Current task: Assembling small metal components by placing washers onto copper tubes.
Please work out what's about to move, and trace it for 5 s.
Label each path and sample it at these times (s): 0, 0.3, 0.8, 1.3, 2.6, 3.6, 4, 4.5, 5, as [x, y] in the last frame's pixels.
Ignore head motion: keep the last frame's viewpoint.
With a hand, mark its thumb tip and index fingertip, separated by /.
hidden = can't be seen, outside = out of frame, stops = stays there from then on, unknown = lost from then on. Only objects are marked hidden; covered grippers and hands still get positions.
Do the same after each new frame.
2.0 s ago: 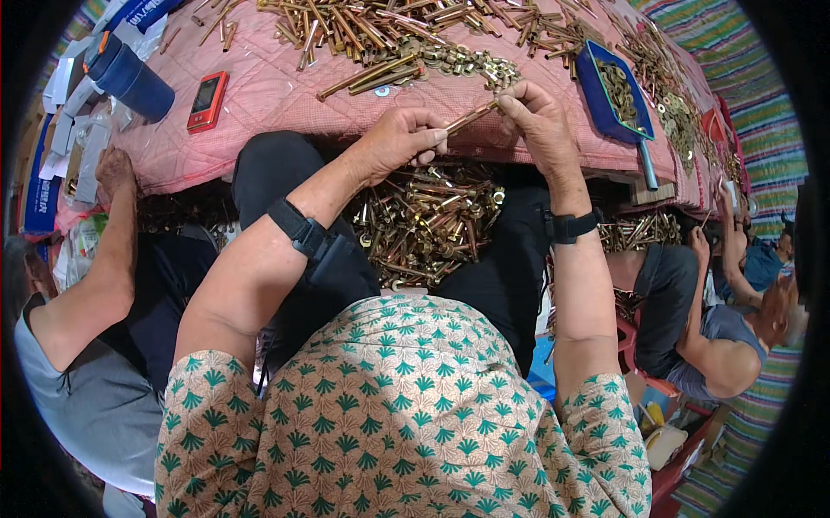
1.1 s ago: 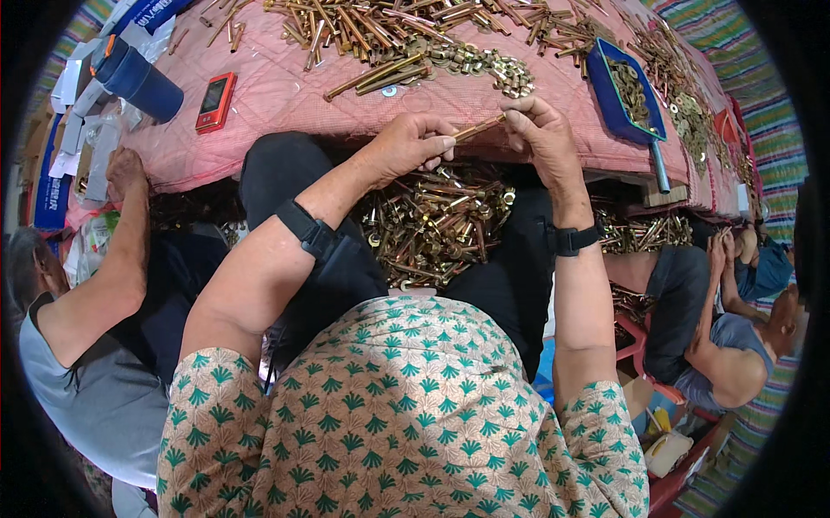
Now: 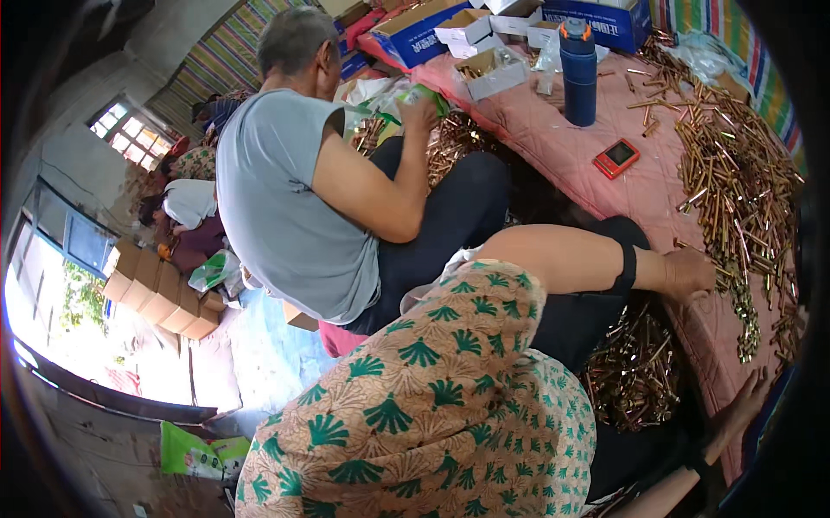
left hand: [697, 306]/[697, 297] [698, 299]/[703, 292] [692, 298]/[697, 292] [703, 303]/[705, 295] [707, 310]/[712, 304] [714, 307]/[723, 301] [711, 300]/[722, 295] [714, 299]/[712, 290] [713, 293]/[710, 285]

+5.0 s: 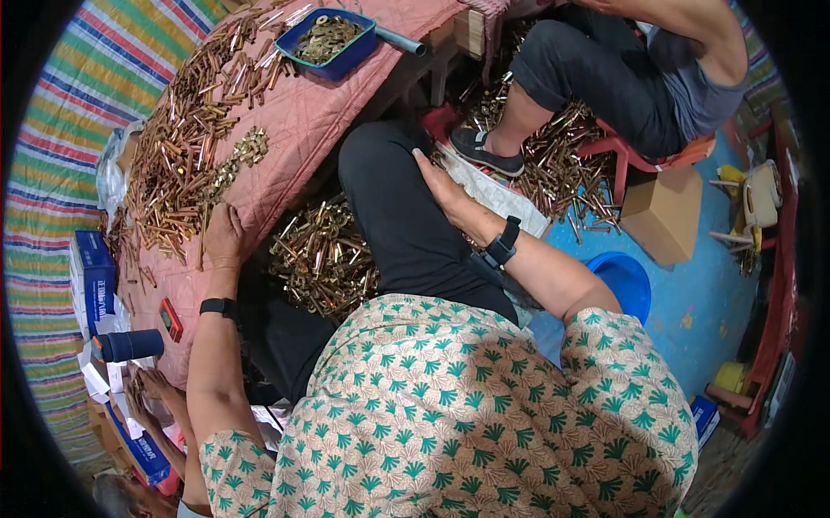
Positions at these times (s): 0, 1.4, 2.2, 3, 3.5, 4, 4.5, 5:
left hand: [232, 208]/[228, 211] [236, 207]/[232, 206] [237, 205]/[232, 208] [242, 205]/[236, 205] [169, 240]/[166, 240] [169, 217]/[168, 238] [170, 217]/[167, 238] [178, 229]/[172, 232]
right hand: [417, 151]/[400, 169] [408, 157]/[393, 179] [421, 161]/[409, 176] [387, 144]/[383, 118] [341, 177]/[323, 151] [345, 175]/[328, 149] [345, 170]/[330, 146] [352, 167]/[337, 142]

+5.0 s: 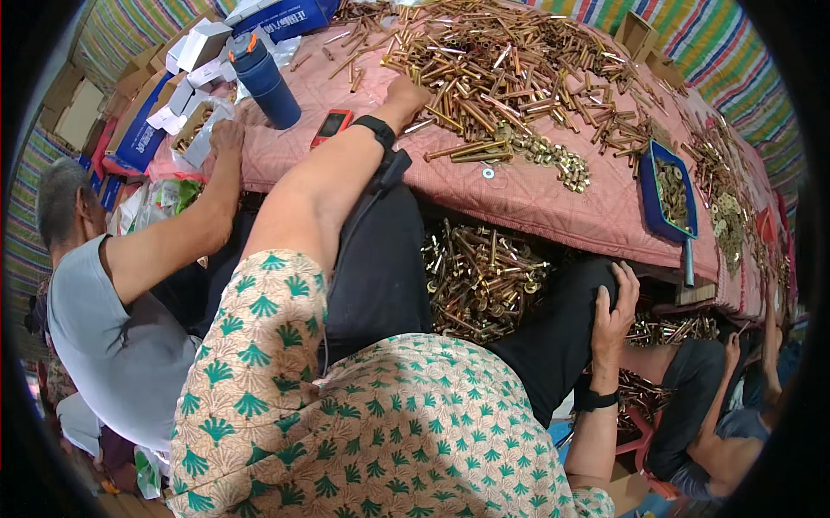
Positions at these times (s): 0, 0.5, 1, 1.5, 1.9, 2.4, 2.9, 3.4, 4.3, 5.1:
bunch of brass bolts: hidden hidden hidden hidden hidden hidden hidden hidden [412, 142] [469, 138]
left hand: [433, 95]/[422, 86] [446, 101]/[447, 82] [464, 136]/[467, 115] [503, 164]/[509, 140] [500, 133]/[504, 120] [416, 164]/[419, 149] [442, 153]/[441, 144] [406, 115]/[411, 117] [408, 155]/[410, 140] [476, 152]/[476, 156]
right hand: [608, 293]/[621, 270] [608, 289]/[619, 266] [608, 289]/[619, 267] [607, 287]/[618, 265] [605, 286]/[617, 264] [604, 283]/[615, 262] [603, 284]/[615, 262] [605, 284]/[616, 262] [602, 283]/[613, 260] [574, 181]/[578, 160]

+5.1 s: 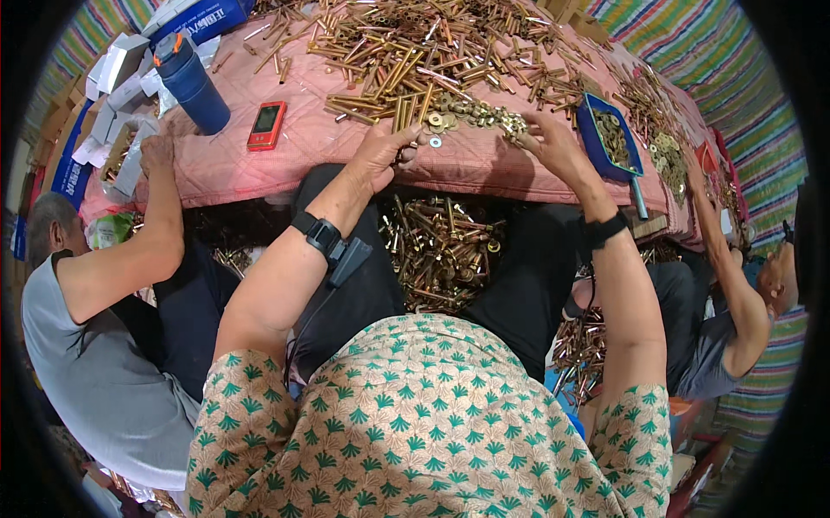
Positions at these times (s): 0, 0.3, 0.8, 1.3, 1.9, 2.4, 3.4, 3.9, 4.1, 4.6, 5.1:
bunch of brass bolts: [410, 111] [396, 104] [411, 108] [413, 108] [436, 25] [453, 7] [510, 53] [493, 39] [506, 48] [512, 70] [485, 52]
left hand: [418, 124]/[419, 128] [407, 112]/[409, 118] [421, 121]/[423, 121] [427, 124]/[425, 124] [443, 48]/[437, 43] [455, 22]/[441, 16] [506, 66]/[500, 64] [484, 45]/[479, 37] [501, 65]/[502, 55] [507, 81]/[504, 72] [477, 69]/[473, 61]
right hand: [519, 138]/[519, 118] [448, 147]/[428, 125] [489, 125]/[476, 109] [505, 106]/[505, 90] [538, 132]/[538, 116] [536, 130]/[539, 114] [536, 130]/[539, 115] [536, 130]/[538, 113] [536, 127]/[538, 111] stops

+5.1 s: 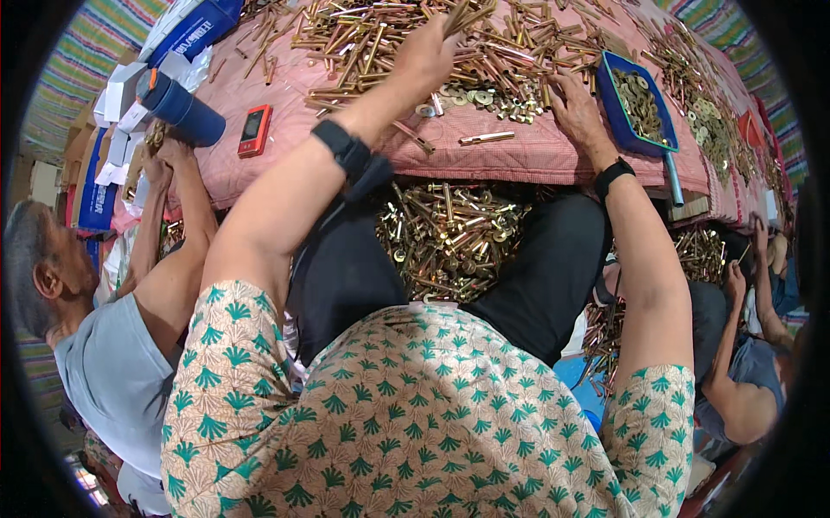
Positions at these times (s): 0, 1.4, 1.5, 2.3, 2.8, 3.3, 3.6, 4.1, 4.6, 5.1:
bunch of brass bolts: [466, 17] [378, 133] [378, 134] [377, 139] [381, 141] [386, 143] [382, 139] [396, 145] [409, 150] [378, 145]
brass bolt with copper sleeve: hidden hidden hidden [406, 129] [411, 127] [413, 133] [411, 129] [432, 138] [444, 152] [422, 141]
copper tube: [486, 137] [455, 95] [456, 96] hidden hidden hidden hidden hidden hidden hidden
left hand: [458, 37]/[454, 28] [395, 146]/[399, 144] [397, 147]/[401, 143] [400, 150]/[405, 154] [402, 151]/[408, 153] [408, 155]/[414, 152] [405, 151]/[411, 148] [416, 163]/[419, 157] [425, 171]/[431, 167] [407, 155]/[418, 161]
right hand: [554, 92]/[555, 77] [477, 109]/[487, 105] [479, 109]/[489, 106] [443, 109]/[442, 100] [451, 85]/[454, 81] [428, 115]/[432, 108] [438, 110]/[439, 105] [473, 89]/[471, 95] [465, 127]/[463, 133] [451, 124]/[451, 127]

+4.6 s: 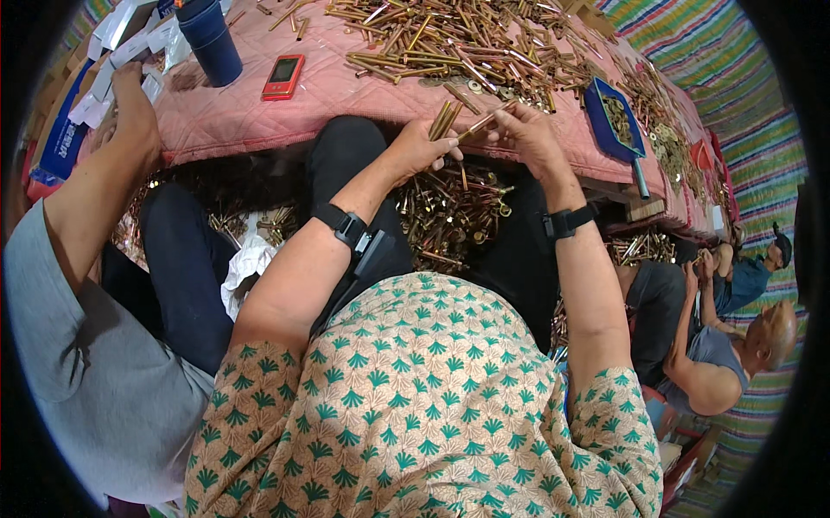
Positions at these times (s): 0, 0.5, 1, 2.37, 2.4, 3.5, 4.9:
bunch of brass bolts: [445, 120] [419, 110] [415, 106] [436, 114] stops
brass bolt with copper sleeve: [477, 127] [458, 115] [456, 104] [477, 127] [477, 127] [480, 123] [480, 120]
small brass nut: hidden hidden [520, 101] [503, 111] [503, 111] [505, 106] [507, 104]
left hand: [459, 140]/[460, 139] [446, 123]/[450, 132] [440, 118]/[446, 129] [456, 137]/[456, 136] stops
right hand: [500, 109]/[495, 114] [486, 105]/[481, 109] [522, 110]/[520, 101] [507, 111]/[502, 100] [506, 112]/[500, 102] [506, 108]/[501, 102] [509, 109]/[504, 96]

